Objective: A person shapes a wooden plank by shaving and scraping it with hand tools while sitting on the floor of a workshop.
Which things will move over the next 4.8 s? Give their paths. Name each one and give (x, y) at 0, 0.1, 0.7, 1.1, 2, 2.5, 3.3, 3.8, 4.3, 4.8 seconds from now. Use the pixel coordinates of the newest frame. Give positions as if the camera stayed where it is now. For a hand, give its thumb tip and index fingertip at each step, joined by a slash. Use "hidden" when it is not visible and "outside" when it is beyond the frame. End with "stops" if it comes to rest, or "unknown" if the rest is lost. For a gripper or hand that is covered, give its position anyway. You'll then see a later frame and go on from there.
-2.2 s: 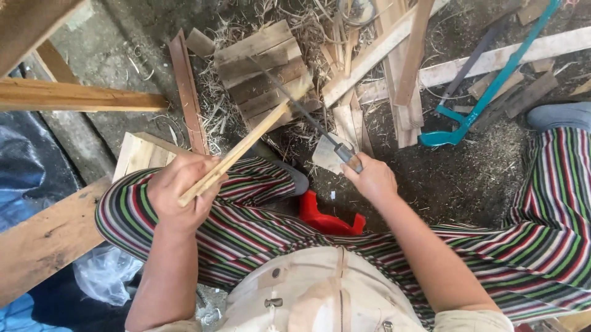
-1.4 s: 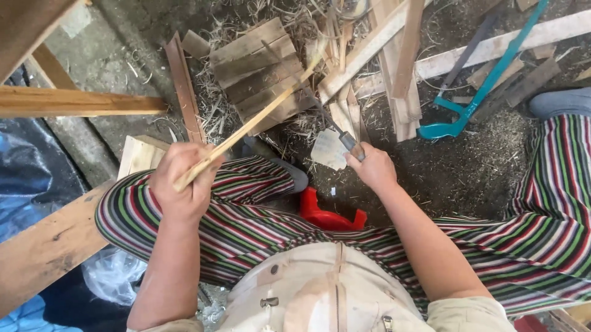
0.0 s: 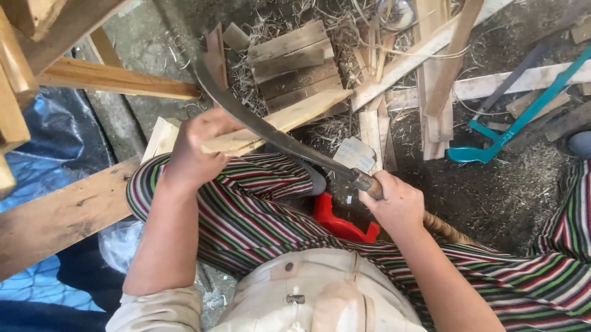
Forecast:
pale wooden plank: (280, 122) (278, 121) (278, 123) (281, 126) (275, 122) (281, 130) (280, 135) (285, 135) (271, 108) (259, 110)
curved sickle knife with wooden handle: (319, 160) (317, 164) (348, 140) (354, 135) (368, 130) (321, 158) (309, 188) (316, 176) (337, 142) (329, 141)
left hand: (250, 133)/(250, 130) (249, 132)/(248, 130) (245, 137)/(255, 124) (248, 141)/(258, 129) (244, 142)/(252, 127) (252, 150)/(233, 109) (239, 160)/(226, 150) (249, 163)/(225, 154) (228, 127)/(207, 135) (225, 133)/(217, 103)
right hand: (362, 189)/(375, 183) (361, 193)/(376, 186) (381, 179)/(398, 175) (382, 174)/(399, 171) (389, 167)/(403, 167) (360, 188)/(374, 185) (349, 200)/(365, 194) (360, 186)/(372, 188) (369, 181)/(389, 174) (353, 175)/(372, 170)

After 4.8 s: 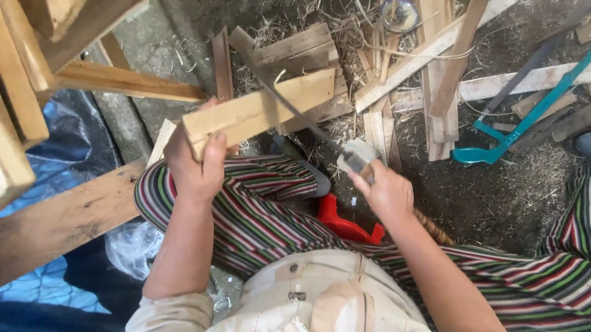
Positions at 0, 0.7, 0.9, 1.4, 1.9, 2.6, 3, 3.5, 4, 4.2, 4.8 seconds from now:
pale wooden plank: (259, 112) (265, 113) (262, 111) (274, 113) (277, 119) (278, 121) (274, 118) (267, 115) (263, 117) (268, 117) (271, 115)
curved sickle knife with wooden handle: (328, 141) (352, 118) (319, 139) (341, 136) (327, 137) (336, 136) (342, 145) (337, 137) (346, 153) (351, 133) (341, 142)
left hand: (224, 134)/(217, 104) (229, 142)/(222, 118) (226, 140)/(220, 117) (233, 143)/(231, 119) (251, 141)/(240, 121) (251, 139)/(247, 128) (247, 136)/(238, 132) (239, 125)/(233, 123) (239, 128)/(234, 127) (242, 128)/(238, 128) (243, 130)/(235, 132)
right hand: (352, 175)/(371, 170) (368, 160)/(387, 160) (344, 171)/(365, 166) (351, 156)/(368, 161) (342, 169)/(358, 166) (355, 171)/(374, 172) (355, 173)/(373, 175) (358, 173)/(377, 164) (358, 174)/(374, 176) (366, 162)/(383, 167) (358, 169)/(378, 168)

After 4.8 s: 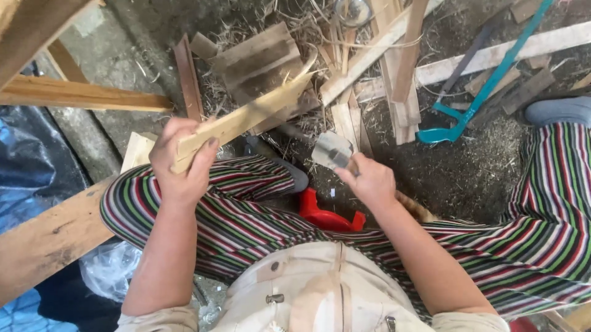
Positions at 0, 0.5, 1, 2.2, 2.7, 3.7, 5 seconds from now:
pale wooden plank: (242, 120) (245, 121) (252, 138) (241, 135) (216, 136) (260, 164) (269, 178)
curved sickle knife with wooden handle: (312, 141) (324, 131) (308, 136) (336, 124) (372, 109) (389, 117) (389, 117)
left hand: (215, 136)/(208, 139) (220, 137)/(211, 140) (233, 165)/(236, 149) (222, 153)/(220, 138) (218, 146)/(189, 120) (268, 187)/(257, 151) (279, 182)/(253, 153)
right hand: (335, 169)/(354, 166) (338, 157)/(354, 158) (329, 163)/(348, 162) (344, 149)/(359, 154) (379, 153)/(398, 148) (396, 122)/(401, 113) (293, 114)/(301, 98)

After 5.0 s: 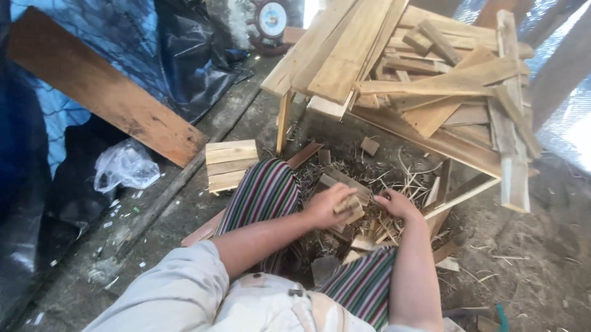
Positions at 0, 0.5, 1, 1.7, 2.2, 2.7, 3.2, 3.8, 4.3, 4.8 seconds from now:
pale wooden plank: (349, 207) (356, 191) (406, 174) (446, 194) (446, 187) (450, 195) (453, 214) (452, 210) (451, 209) (432, 173)
thin wood splinter: hidden hidden hidden (427, 236) (421, 231) (420, 255) (429, 289) (430, 288) (426, 285) outside
left hand: (351, 214)/(357, 189) (365, 172)/(369, 168) (420, 168)/(419, 164) (445, 204)/(452, 200) (446, 191)/(449, 191) (450, 197)/(450, 198) (451, 213)/(447, 212) (449, 212)/(446, 209) (449, 208)/(444, 207) (441, 163)/(438, 164)
right hand: (372, 200)/(378, 200) (365, 190)/(370, 190) (393, 200)/(414, 179) (446, 197)/(471, 189) (464, 201)/(459, 193) (468, 212)/(452, 202) (464, 235)/(452, 227) (461, 226)/(449, 223) (458, 225)/(446, 221) (454, 264)/(440, 261)

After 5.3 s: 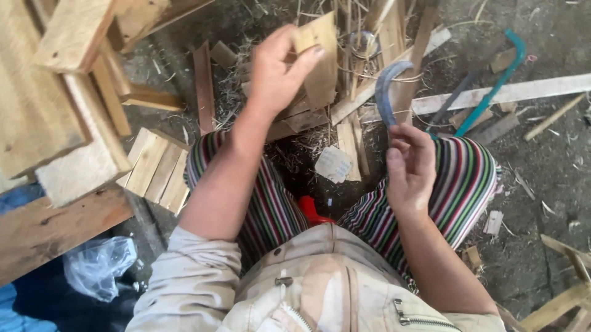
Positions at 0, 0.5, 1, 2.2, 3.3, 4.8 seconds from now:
pale wooden plank: (319, 57) (309, 67) (291, 70) (258, 85) (294, 85) (266, 99)
curved sickle knife with wooden handle: (387, 113) (387, 113) (387, 113) (387, 113) (489, 117) (300, 136)
thin wood splinter: (365, 173) (328, 163) stops
left hand: (314, 47)/(310, 49) (286, 49)/(285, 45) (278, 81)/(270, 72) (270, 115)/(263, 94) (276, 106)/(272, 99) (264, 110)/(247, 131)
right hand: (390, 152)/(403, 129) (416, 165)/(416, 147) (421, 188)/(420, 172) (539, 189)/(526, 194) (462, 201)/(449, 195) (318, 180)/(314, 164)

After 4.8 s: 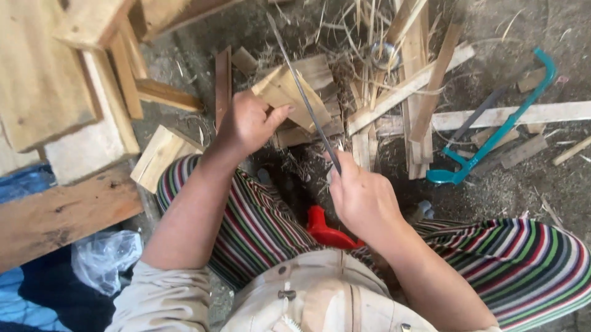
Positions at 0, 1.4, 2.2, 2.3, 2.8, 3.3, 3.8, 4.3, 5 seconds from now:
pale wooden plank: (291, 96) (298, 107) (296, 105) (296, 102) (297, 106) (295, 105) (299, 113) (296, 108) (294, 104)
curved sickle knife with wooden handle: (320, 132) (311, 156) (319, 139) (319, 136) (303, 157) (343, 137) (303, 152) (306, 150) (317, 138)
left hand: (288, 106)/(270, 125) (293, 114)/(290, 105) (289, 116)/(284, 104) (286, 113)/(284, 102) (289, 111)/(285, 101) (288, 114)/(286, 103) (291, 121)/(287, 114) (288, 114)/(286, 107) (287, 116)/(284, 106)
right hand: (335, 175)/(333, 160) (336, 191)/(334, 169) (339, 179)/(341, 164) (340, 174)/(341, 159) (337, 188)/(335, 171) (351, 166)/(350, 159) (333, 185)/(335, 173) (331, 184)/(329, 173) (333, 177)/(335, 167)

